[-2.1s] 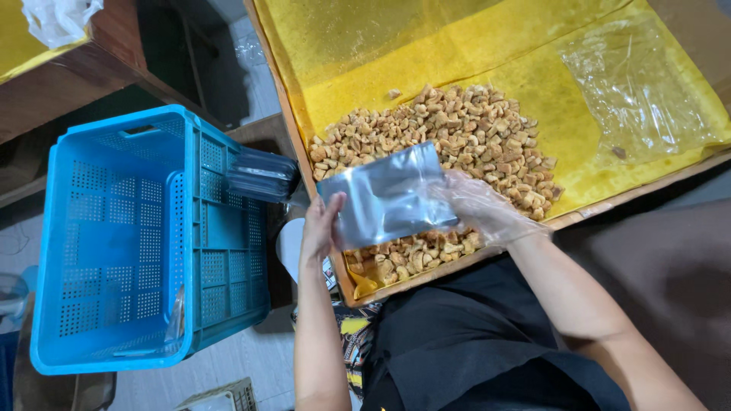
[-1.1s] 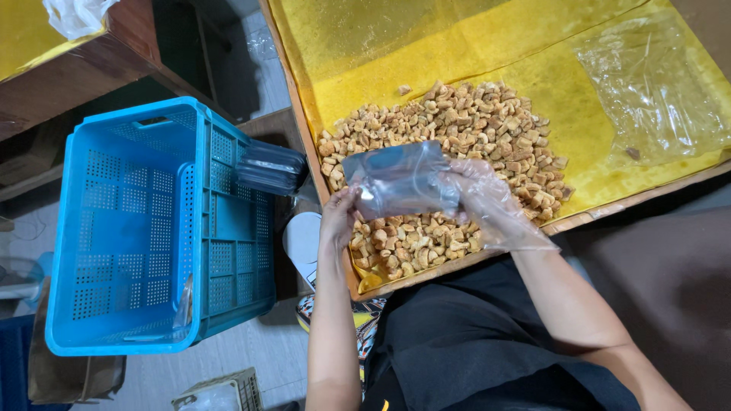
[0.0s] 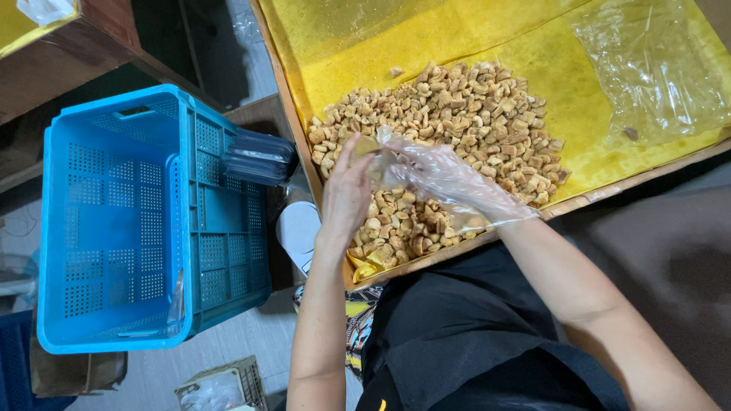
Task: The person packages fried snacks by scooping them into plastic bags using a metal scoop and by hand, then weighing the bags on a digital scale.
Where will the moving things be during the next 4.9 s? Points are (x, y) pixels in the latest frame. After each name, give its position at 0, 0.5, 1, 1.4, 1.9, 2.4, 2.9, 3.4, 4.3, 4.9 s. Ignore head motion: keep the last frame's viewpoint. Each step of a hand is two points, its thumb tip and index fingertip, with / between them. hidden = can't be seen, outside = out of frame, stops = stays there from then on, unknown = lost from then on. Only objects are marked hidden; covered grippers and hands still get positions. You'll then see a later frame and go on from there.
clear and silver plastic pouch: (379, 163) (352, 185) (351, 186) (364, 178) (392, 167) (392, 168) (393, 174) (341, 177) (353, 182) (378, 164)
handful of fried snack pieces: hidden hidden hidden (423, 197) (399, 140) (398, 159) (394, 180) hidden hidden hidden
left hand: (361, 177)/(375, 157) (329, 200)/(331, 165) (334, 205)/(337, 166) (347, 195)/(340, 151) (399, 190)/(380, 149) (397, 190)/(378, 145) (395, 193)/(385, 145) (339, 197)/(317, 158) (346, 200)/(327, 163) (389, 182)/(365, 137)
right hand: (393, 161)/(384, 150) (423, 222)/(407, 175) (431, 222)/(416, 190) (422, 200)/(418, 198) (406, 91)/(394, 106) (398, 88)/(406, 88) (404, 84)/(403, 92) (423, 233)/(395, 186) (419, 209)/(400, 196) (403, 110)/(401, 86)

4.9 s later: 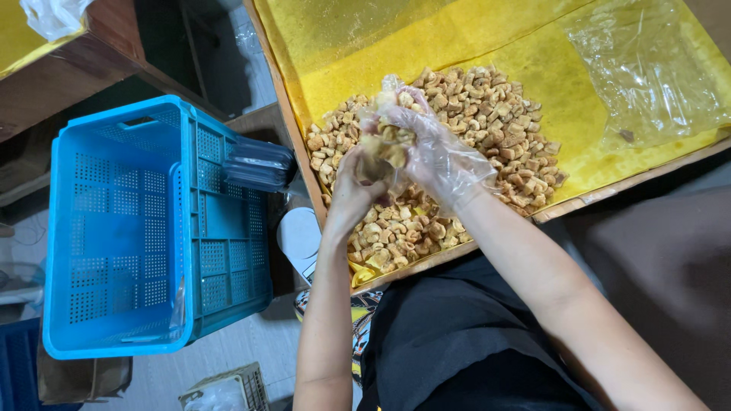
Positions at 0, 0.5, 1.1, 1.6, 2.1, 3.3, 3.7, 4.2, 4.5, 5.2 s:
clear and silver plastic pouch: (376, 167) (379, 166) (372, 179) (358, 182) (357, 182) (377, 170) (357, 171) (375, 172) (383, 174) (383, 177)
left hand: (386, 184)/(362, 141) (386, 188)/(367, 141) (360, 193)/(358, 155) (350, 198)/(339, 158) (349, 199)/(333, 158) (365, 186)/(358, 145) (345, 190)/(331, 153) (368, 192)/(351, 146) (391, 194)/(380, 150) (382, 200)/(387, 155)
right hand: (396, 113)/(395, 91) (370, 109)/(381, 98) (435, 151)/(430, 146) (428, 206)/(401, 183) (432, 161)/(422, 156) (381, 157)/(377, 132) (451, 199)/(432, 187) (447, 88)/(440, 104) (385, 98)/(382, 112) (416, 183)/(399, 176)

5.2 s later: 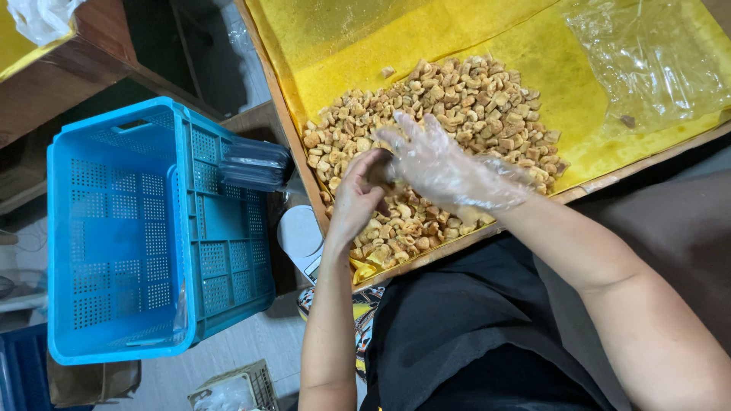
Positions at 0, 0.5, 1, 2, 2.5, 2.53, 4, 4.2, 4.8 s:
clear and silver plastic pouch: (378, 170) (373, 173) (372, 175) (373, 175) (383, 172) (385, 172) (382, 181) (383, 184) (375, 178)
left hand: (378, 194)/(381, 147) (360, 192)/(355, 153) (359, 193)/(354, 155) (361, 192)/(354, 155) (371, 190)/(365, 150) (372, 190)/(367, 150) (367, 200)/(362, 159) (368, 199)/(360, 158) (363, 195)/(354, 152)
right hand: (411, 175)/(394, 168) (440, 199)/(431, 193) (430, 190)/(450, 193) (456, 132)/(429, 154) (460, 145)/(452, 147) (478, 136)/(468, 138) (472, 149)/(471, 141) (508, 176)/(529, 189) (401, 136)/(412, 142)

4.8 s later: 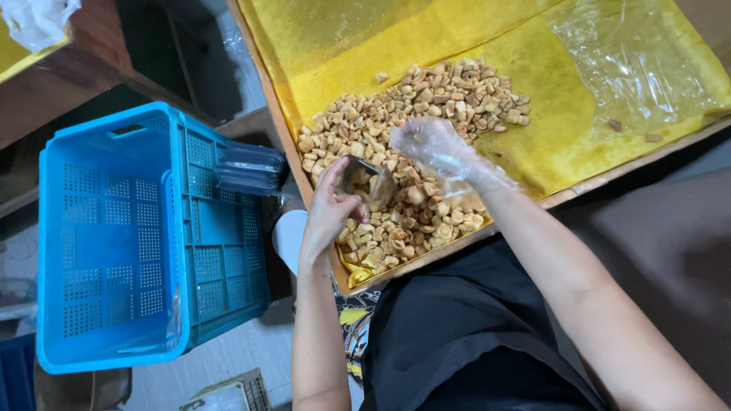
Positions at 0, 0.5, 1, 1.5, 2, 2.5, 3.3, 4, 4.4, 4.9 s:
clear and silver plastic pouch: (367, 183) (365, 187) (246, 225) (275, 235) (272, 232) (272, 232) (272, 232) (272, 232) (267, 227) (233, 195)
left hand: (356, 200)/(346, 158) (344, 199)/(343, 162) (231, 246)/(211, 213) (262, 247)/(249, 223) (233, 292)/(227, 282) (259, 323)/(254, 319) (250, 306)/(246, 297) (246, 260)/(204, 246) (268, 242)/(256, 245) (172, 194)/(168, 209)
right hand: (392, 141)/(402, 148) (364, 114)/(365, 112) (388, 157)/(385, 159) (368, 166)/(365, 166) (368, 164)/(365, 166) (350, 175)/(352, 178) (227, 225)/(230, 213) (296, 200)/(297, 190) (326, 197)/(328, 189) (302, 201)/(292, 208)

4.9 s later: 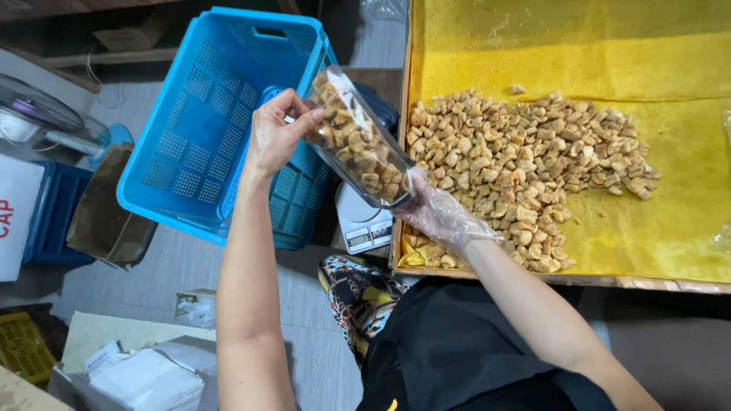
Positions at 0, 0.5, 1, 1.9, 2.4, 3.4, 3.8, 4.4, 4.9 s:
clear and silver plastic pouch: (359, 139) (402, 146) (427, 163) (491, 164) (458, 303) (459, 304) (461, 307) (465, 303) (454, 299)
left hand: (321, 112)/(309, 124) (400, 119)/(410, 94) (422, 175)/(451, 157) (492, 136)/(471, 136) (459, 246)/(465, 232) (448, 273)/(443, 259) (450, 277)/(462, 257) (459, 263)/(442, 257) (441, 240)/(443, 199)
right hand: (414, 175)/(395, 177) (451, 178)/(435, 166) (465, 189)/(444, 176) (498, 205)/(479, 200) (473, 249)/(465, 239) (474, 253)/(457, 233) (475, 255)/(453, 229) (462, 266)/(454, 252) (469, 242)/(449, 230)

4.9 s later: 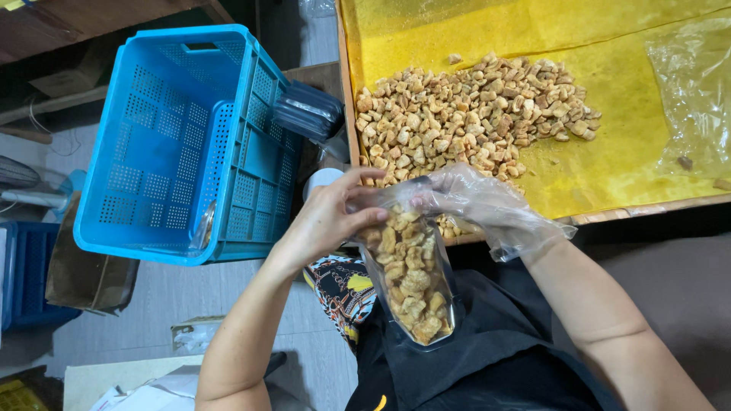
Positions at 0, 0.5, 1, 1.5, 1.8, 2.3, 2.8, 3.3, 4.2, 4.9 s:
clear and silver plastic pouch: (409, 265) (404, 266) (393, 260) (275, 241) (107, 170) (237, 193) (258, 201) (218, 194) (218, 194) hidden
clear and silver plastic pouch: hidden hidden hidden hidden hidden hidden hidden hidden (287, 136) (433, 147)
left hand: (383, 211)/(379, 172) (391, 201)/(386, 192) (333, 220)/(321, 219) (235, 206)/(251, 191) (88, 168)/(90, 144) (222, 185)/(219, 175) (247, 202)/(232, 183) (282, 120)/(283, 137) (286, 136)/(290, 136) (447, 177)/(439, 181)
right hand: (411, 207)/(396, 202) (397, 201)/(387, 205) (382, 193)/(376, 195) (259, 178)/(246, 165) (107, 134)/(74, 128) (222, 171)/(224, 167) (208, 164)/(194, 161) (349, 119)/(345, 110) (474, 163)/(473, 156) (455, 171)/(446, 180)

